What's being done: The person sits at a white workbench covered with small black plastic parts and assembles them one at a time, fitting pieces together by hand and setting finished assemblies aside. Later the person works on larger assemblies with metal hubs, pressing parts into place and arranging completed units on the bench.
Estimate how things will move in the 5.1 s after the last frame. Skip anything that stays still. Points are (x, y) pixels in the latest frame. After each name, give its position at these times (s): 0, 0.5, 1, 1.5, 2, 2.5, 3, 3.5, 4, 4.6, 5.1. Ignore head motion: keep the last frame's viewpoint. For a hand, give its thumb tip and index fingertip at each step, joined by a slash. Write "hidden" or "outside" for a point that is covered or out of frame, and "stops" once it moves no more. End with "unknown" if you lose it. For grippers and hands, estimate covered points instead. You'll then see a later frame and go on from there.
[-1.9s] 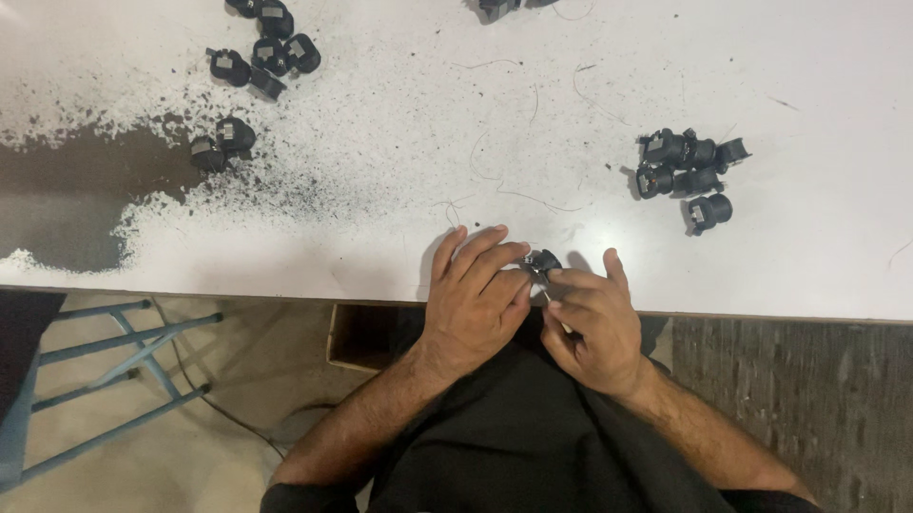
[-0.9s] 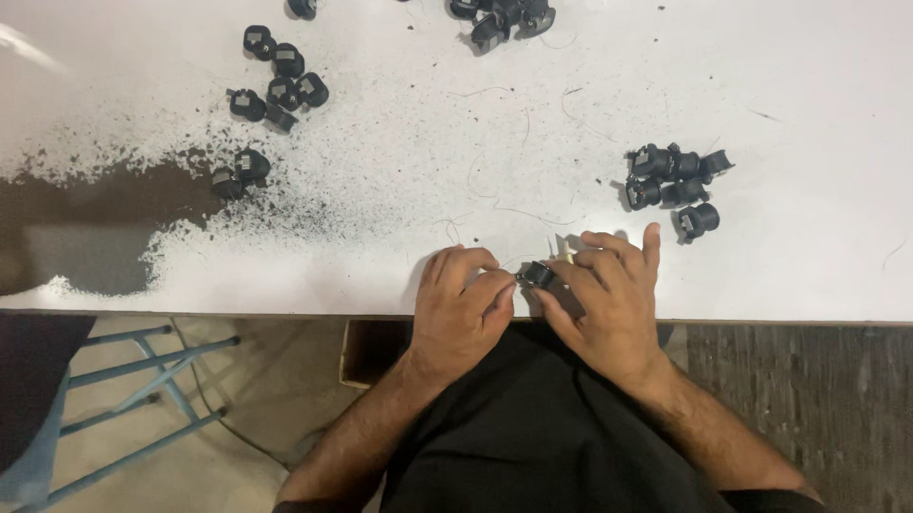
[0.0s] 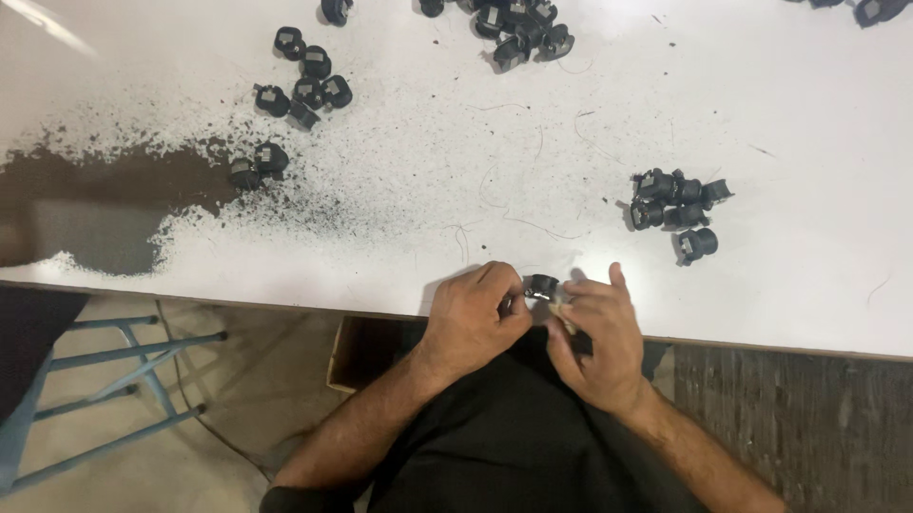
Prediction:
small blade with taped handle: (562, 311) (560, 325) (784, 265) (770, 245) (472, 308) (540, 158) (521, 164) (534, 152) (544, 170) (557, 162) (569, 153)
bunch of black plastic coils: (678, 208) (678, 208) (670, 216) outside stops
bunch of black plastic coils: (304, 81) (304, 81) (304, 81) (304, 81) (304, 81) (345, 32) (416, 78) (481, 98) (483, 90) (481, 98) (496, 116)
left hand: (520, 299)/(509, 297) (523, 303)/(520, 297) (674, 277)/(698, 204) (598, 272)/(625, 206) (324, 201)/(256, 118) (397, 61)/(374, 5) (462, 122)/(444, 71) (526, 141)/(512, 90) (534, 129)/(515, 86) (539, 120)/(518, 92) (541, 158)/(532, 110)
right hand: (552, 320)/(564, 310) (547, 325)/(552, 312) (780, 279)/(821, 273) (766, 256)/(769, 262) (479, 309)/(484, 296) (542, 167)/(545, 166) (523, 174)/(532, 171) (539, 160)/(542, 168) (548, 173)/(546, 182) (517, 196)/(524, 195) (569, 158)/(571, 157)

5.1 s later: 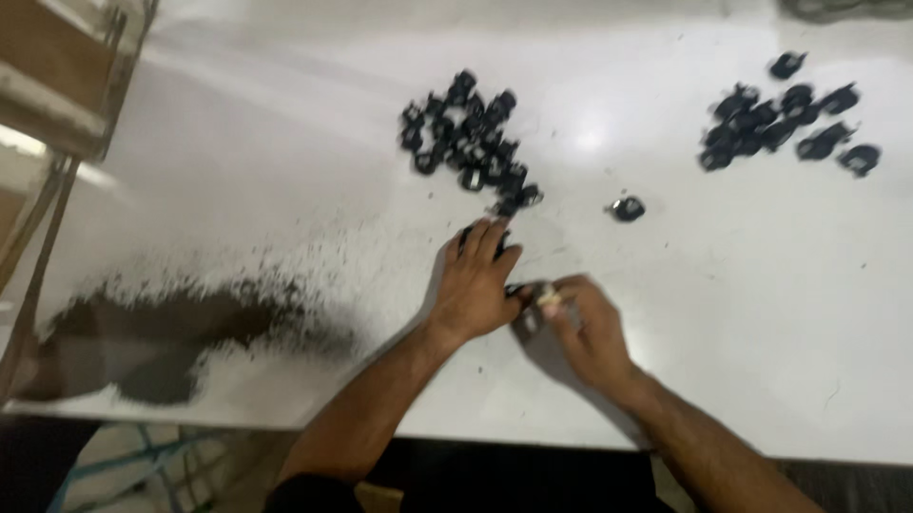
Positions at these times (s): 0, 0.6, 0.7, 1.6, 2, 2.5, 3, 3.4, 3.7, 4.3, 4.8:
small blade with taped handle: (548, 298) (569, 386) (563, 390) (564, 387) (578, 409) (561, 442) (559, 443) (555, 442) (550, 438) (553, 375) (553, 384)
bunch of black plastic coils: (485, 256) (514, 297) stops
small black plastic coil: hidden (466, 356) (467, 352) (539, 400) (538, 400) (537, 400) (537, 400) (534, 399) (533, 399) (536, 400) (537, 408)
left hand: (526, 293)/(515, 251) (467, 391)/(462, 340) (473, 371)/(466, 331) (530, 415)/(534, 400) (529, 419)/(524, 409) (528, 420)/(527, 414) (521, 412)/(519, 407) (523, 415)/(523, 409) (520, 416)/(525, 406) (505, 404)/(513, 388) (526, 427)/(528, 413)
right hand: (548, 303)/(550, 300) (575, 399)/(581, 386) (568, 401)/(563, 393) (543, 422)/(559, 399) (564, 425)/(567, 414) (546, 432)/(551, 425) (547, 433)/(552, 427) (547, 433)/(550, 432) (544, 430)/(540, 425) (534, 417)/(544, 387) (536, 427)/(547, 400)

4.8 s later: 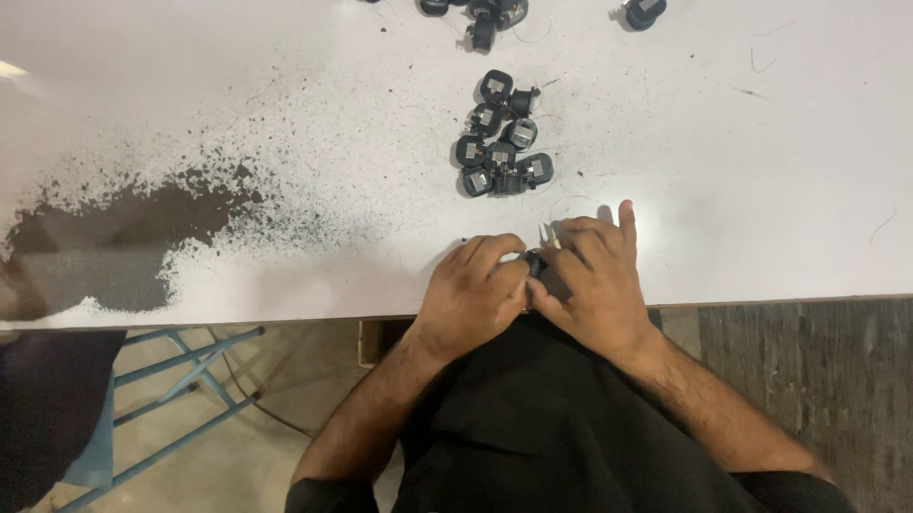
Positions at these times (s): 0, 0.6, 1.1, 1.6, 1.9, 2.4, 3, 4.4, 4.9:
small blade with taped handle: (551, 237) (556, 240) (554, 240) (556, 240) (568, 299) (566, 306) (644, 225) (581, 296) (577, 299)
small black plastic coil: (532, 264) (533, 265) (534, 264) (534, 265) (538, 265) (540, 266) (646, 186) stops
small black plastic coil: (535, 168) (535, 168) (535, 168) (535, 168) (535, 168) (535, 168) (548, 183) (551, 253) (551, 254)
left hand: (520, 284)/(521, 269) (512, 281)/(512, 268) (509, 289)/(509, 274) (508, 271)/(503, 267) (521, 273)/(508, 272) (526, 277)/(516, 278) (546, 198)/(538, 175) (540, 273)/(536, 269) (541, 269)/(536, 264)
right hand: (533, 285)/(544, 254) (535, 284)/(549, 259) (534, 284)/(550, 259) (535, 286)/(548, 257) (551, 292)/(554, 280) (549, 293)/(554, 286) (647, 224)/(641, 211) (564, 287)/(570, 275) (561, 291)/(566, 281)

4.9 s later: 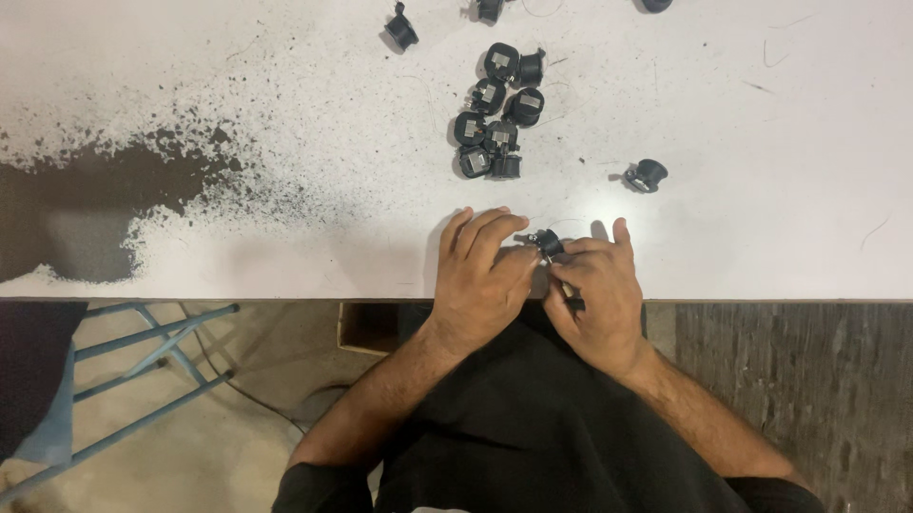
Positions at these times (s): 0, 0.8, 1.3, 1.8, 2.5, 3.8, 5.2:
small blade with taped handle: (568, 291) (567, 287) (567, 288) (561, 291) (569, 224) (568, 304) (574, 239)
small black plastic coil: (546, 244) (545, 244) (543, 244) (542, 245) (546, 248) (546, 259) (628, 165)
small black plastic coil: (505, 165) (505, 165) (505, 165) (505, 165) (505, 165) (505, 165) (505, 207)
small black plastic coil: (501, 137) (501, 137) (501, 137) (501, 137) (501, 137) (501, 137) (523, 181)
left hand: (533, 258)/(529, 253) (534, 266)/(528, 262) (527, 257)/(524, 250) (525, 260)/(529, 250) (518, 261)/(525, 242) (526, 273)/(514, 270) (502, 225)/(520, 206)
right hand: (552, 282)/(558, 272) (552, 280)/(559, 270) (552, 279)/(559, 274) (551, 277)/(551, 272) (547, 267)/(559, 238) (554, 289)/(557, 278) (582, 265)/(568, 252)

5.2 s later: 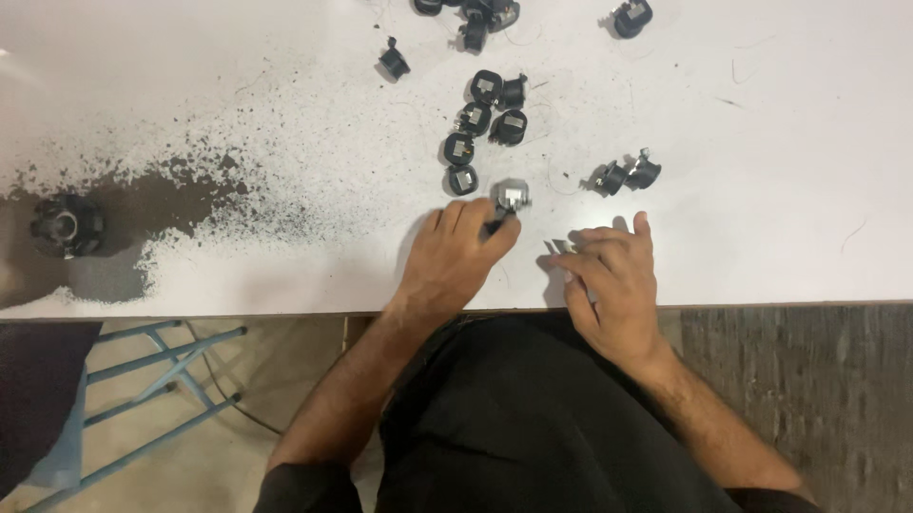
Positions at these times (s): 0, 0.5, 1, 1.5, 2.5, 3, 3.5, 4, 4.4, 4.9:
small blade with taped handle: (562, 249) (547, 222) (525, 235) (555, 237) (553, 307) (551, 308) (555, 319) (549, 315) (546, 308) (552, 234)
small black plastic coil: (495, 221) (477, 252) (491, 273) (523, 267) stops
small black plastic coil: (511, 195) (509, 237) (491, 226) stops
left hand: (493, 238)/(510, 220) (489, 268)/(465, 233) (486, 288)/(475, 267) (525, 308)/(503, 283) (515, 283)/(505, 270) (519, 284)/(513, 284) (513, 282)/(508, 277) (512, 283)/(511, 272) (509, 282)/(509, 270) (501, 282)/(497, 271)
right hand: (572, 274)/(556, 262) (527, 261)/(534, 243) (509, 299)/(509, 250) (532, 288)/(545, 257) (540, 297)/(545, 289) (538, 301)/(540, 293) (540, 302)/(543, 300) (536, 296)/(540, 300) (537, 298)/(533, 293) (523, 284)/(533, 252)

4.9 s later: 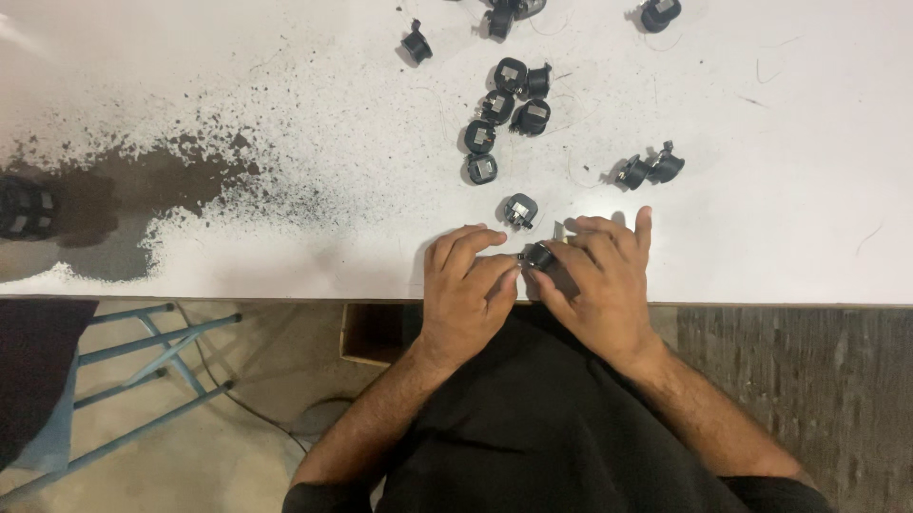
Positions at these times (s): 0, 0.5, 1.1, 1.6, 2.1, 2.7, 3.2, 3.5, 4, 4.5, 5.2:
small blade with taped handle: (569, 228) (554, 243) (563, 286) (568, 311) (640, 236) (620, 57) (668, 17) (556, 139) (638, 83) (462, 311) (607, 215)
bunch of black plastic coils: (506, 115) (506, 115) (506, 115) (506, 115) (527, 77) (454, 27) (462, 29) (462, 29) outside outside outside
small black plastic coil: (663, 167) (663, 167) (663, 167) (663, 167) (663, 167) outside hidden hidden hidden hidden hidden
small black plastic coil: (631, 172) (631, 172) (631, 172) (631, 172) (631, 172) (647, 11) hidden hidden hidden hidden hidden
small black plastic coil: (536, 256) (536, 267) (544, 271) (550, 270) (633, 193) (649, 54) hidden hidden hidden hidden hidden
small black plastic coil: (519, 211) (519, 211) (519, 211) (519, 211) (534, 100) hidden hidden hidden hidden hidden hidden
round black stator with metal hub: (23, 208) (23, 208) (23, 208) (23, 208) (23, 208) (23, 208) (23, 208) (23, 208) (23, 208) (23, 208) (389, 97)
left hand: (517, 273)/(513, 262) (525, 284)/(526, 271) (524, 283)/(512, 281) (533, 287)/(529, 279) (557, 127)/(562, 82) (566, 65)/(562, 31) (581, 273)/(603, 203) (463, 226)/(449, 170) outside (356, 230)/(349, 193) (412, 139)/(358, 19)
right hand: (537, 277)/(549, 245) (537, 289)/(546, 258) (557, 297)/(562, 288) (556, 301)/(559, 292) (638, 242)/(652, 236) (619, 65)/(628, 27) (662, 17)/outside (565, 148)/(559, 142) (640, 95)/(646, 90) (468, 308)/(470, 301) (613, 230)/(604, 230)

